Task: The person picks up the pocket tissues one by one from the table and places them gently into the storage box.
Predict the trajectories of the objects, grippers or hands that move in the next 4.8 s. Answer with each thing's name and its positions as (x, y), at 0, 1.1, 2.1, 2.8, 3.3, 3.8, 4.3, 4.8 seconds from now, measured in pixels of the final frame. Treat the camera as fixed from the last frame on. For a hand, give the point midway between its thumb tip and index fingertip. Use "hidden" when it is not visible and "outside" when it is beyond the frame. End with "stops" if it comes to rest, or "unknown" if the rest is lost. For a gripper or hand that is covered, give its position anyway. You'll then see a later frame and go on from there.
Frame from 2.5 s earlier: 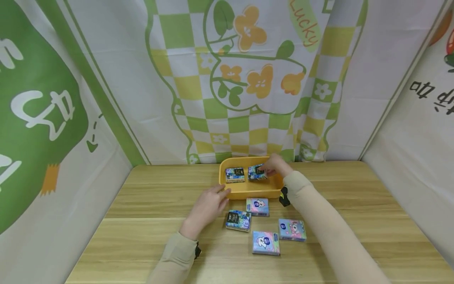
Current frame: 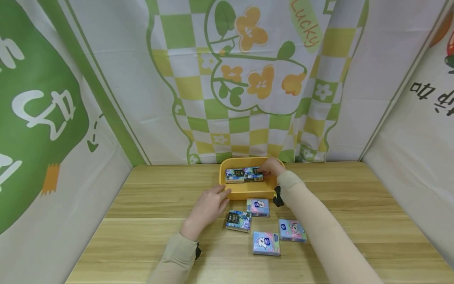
right hand: (252, 170) (252, 172) (252, 172) (254, 168) (253, 165) (254, 168) (255, 174) (253, 182)

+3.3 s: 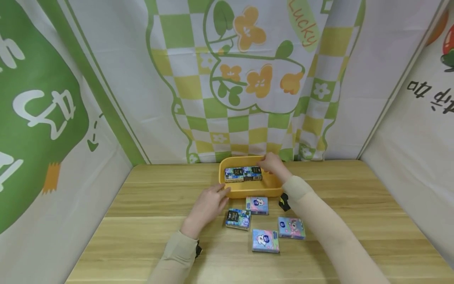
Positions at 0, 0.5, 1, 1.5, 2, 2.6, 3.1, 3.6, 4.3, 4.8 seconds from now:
right hand: (252, 164) (253, 166) (254, 173) (252, 180) (247, 189) (238, 201) (235, 203) (233, 206) (232, 212) (231, 214)

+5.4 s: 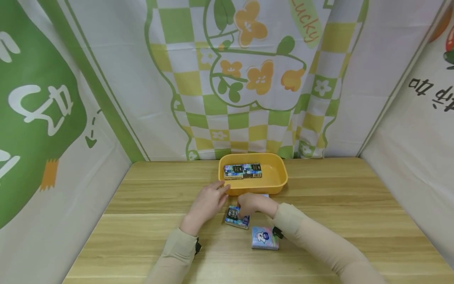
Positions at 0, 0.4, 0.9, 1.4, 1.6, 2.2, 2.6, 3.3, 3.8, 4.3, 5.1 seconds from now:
dark blue floral tissue pack: (237, 217) (237, 218) (239, 218) (242, 216) (244, 215) (247, 207) (251, 202) (257, 188) (262, 180) (266, 174) (269, 165)
right hand: (233, 213) (234, 214) (236, 215) (239, 213) (240, 211) (242, 203) (246, 195) (254, 184) (259, 175) (262, 168) (266, 165)

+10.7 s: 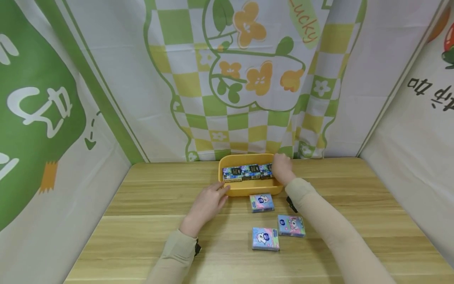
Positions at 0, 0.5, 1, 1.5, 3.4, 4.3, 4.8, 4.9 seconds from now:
right hand: (270, 162) (269, 163) (269, 166) (267, 167) (266, 170) stops

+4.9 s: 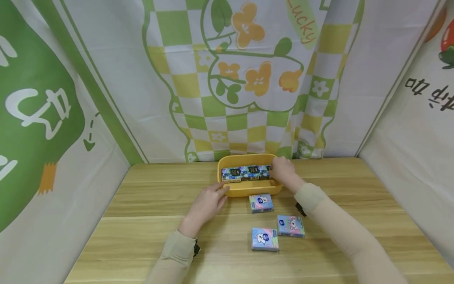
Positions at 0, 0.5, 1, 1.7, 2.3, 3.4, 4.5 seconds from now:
right hand: (265, 172) (265, 176) (269, 179) (274, 189) (280, 200) (285, 214) (286, 219)

